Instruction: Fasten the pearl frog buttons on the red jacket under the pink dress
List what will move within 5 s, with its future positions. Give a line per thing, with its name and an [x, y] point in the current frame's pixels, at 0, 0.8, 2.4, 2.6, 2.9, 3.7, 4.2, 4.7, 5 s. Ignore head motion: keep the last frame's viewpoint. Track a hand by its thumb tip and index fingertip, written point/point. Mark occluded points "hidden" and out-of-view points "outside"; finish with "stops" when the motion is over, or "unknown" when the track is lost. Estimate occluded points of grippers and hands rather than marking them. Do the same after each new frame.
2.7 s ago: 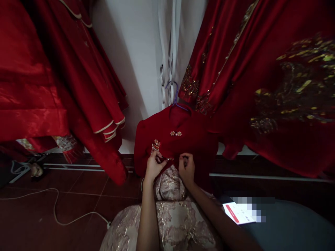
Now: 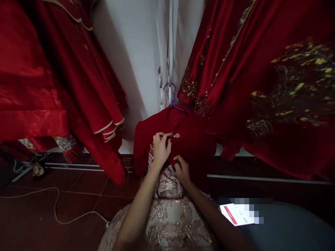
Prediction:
red jacket with pearl buttons: [175, 144] [176, 147] [145, 150] [144, 156] [141, 171] stops
pink brocade dress: [171, 211] [171, 211] [171, 211] [173, 205] [177, 196] stops
left hand: [169, 142]/[171, 137] [178, 136]/[178, 135] unknown
right hand: [176, 165]/[174, 163] [176, 165]/[173, 163] [199, 116]/[202, 122] unknown

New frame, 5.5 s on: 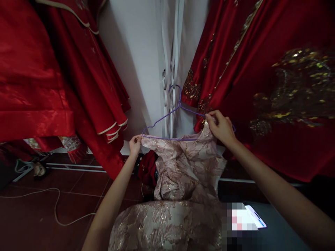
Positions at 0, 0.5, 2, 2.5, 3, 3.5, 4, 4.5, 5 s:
red jacket with pearl buttons: [148, 169] [148, 169] [147, 150] [148, 147] [146, 145] [169, 127] [184, 127] [182, 127] [178, 128]
left hand: [141, 136]/[142, 137] [141, 133]/[141, 133] [167, 112]/[167, 111] [164, 111]/[164, 113] [162, 112]/[162, 114] [161, 115]/[162, 114] [161, 119]/[160, 116] [163, 121]/[160, 117] [158, 129]/[157, 127]
right hand: [207, 117]/[207, 117] [207, 117]/[207, 117] [203, 122]/[204, 124] [179, 117]/[179, 123] [171, 129]/[170, 131] [187, 118]/[184, 113] [243, 122]/[240, 117] [199, 130]/[204, 133] [189, 146]/[191, 143]

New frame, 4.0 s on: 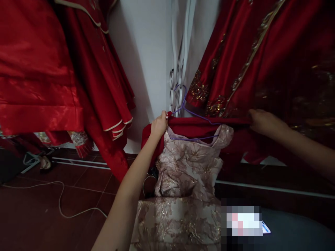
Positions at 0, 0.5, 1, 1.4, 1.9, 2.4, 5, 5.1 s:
red jacket with pearl buttons: [188, 128] [187, 128] [184, 128] [184, 139] [183, 140] [182, 141] hidden hidden
left hand: [167, 119]/[165, 116] [168, 120]/[166, 117] [163, 129]/[162, 127] [183, 138]/[184, 135] [180, 147]/[176, 143] [179, 148]/[179, 145] unknown
right hand: [249, 125]/[246, 120] [204, 132]/[209, 134] [193, 147]/[196, 143] [188, 136]/[188, 135] [187, 150]/[188, 145] [184, 146]/[183, 142] [199, 148]/[198, 150] [198, 148]/[196, 151]

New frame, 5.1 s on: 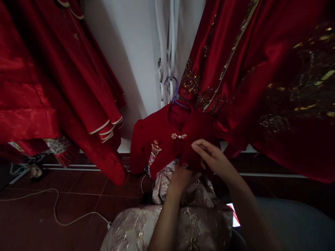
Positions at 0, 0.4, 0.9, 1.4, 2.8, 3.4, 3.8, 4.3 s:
right hand: [194, 147]/[192, 149] [202, 153]/[202, 155] [196, 151]/[195, 144] [192, 150]/[190, 150] [178, 158]/[181, 152] [163, 144]/[164, 140] [162, 146]/[163, 142] [165, 146]/[163, 143]

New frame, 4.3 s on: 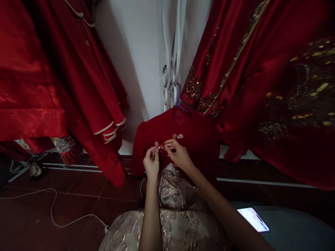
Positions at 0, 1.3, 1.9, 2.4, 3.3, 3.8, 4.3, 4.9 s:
left hand: [158, 151]/[158, 148] [160, 163]/[159, 160] [169, 161]/[167, 159] [167, 160]/[165, 160] [166, 163]/[166, 164] [167, 164]/[165, 164] [162, 164]/[161, 163] [165, 167]/[166, 161]
right hand: [167, 149]/[165, 146] [177, 174]/[178, 170] [180, 159]/[182, 158] [176, 157]/[177, 156] [172, 161]/[171, 159] [172, 163]/[172, 157] [175, 176]/[176, 171] [173, 169]/[173, 166]

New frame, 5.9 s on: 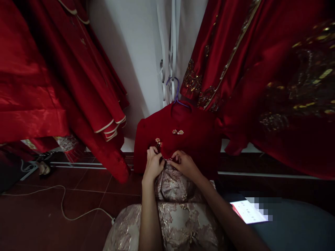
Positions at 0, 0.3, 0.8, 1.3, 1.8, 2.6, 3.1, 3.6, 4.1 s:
left hand: [163, 159]/[166, 158] [164, 159]/[166, 157] [166, 159]/[165, 159] [169, 159]/[166, 161] [169, 162]/[164, 158] [160, 146]/[161, 143] [165, 143]/[160, 140] [182, 133]/[180, 132] [180, 137]/[180, 133]
right hand: [171, 161]/[173, 159] [171, 159]/[173, 159] [170, 158]/[172, 158] [170, 159]/[172, 158] [172, 160]/[173, 159] [179, 175]/[179, 172] [181, 176]/[181, 173] [189, 181]/[189, 177] [189, 181]/[188, 178]

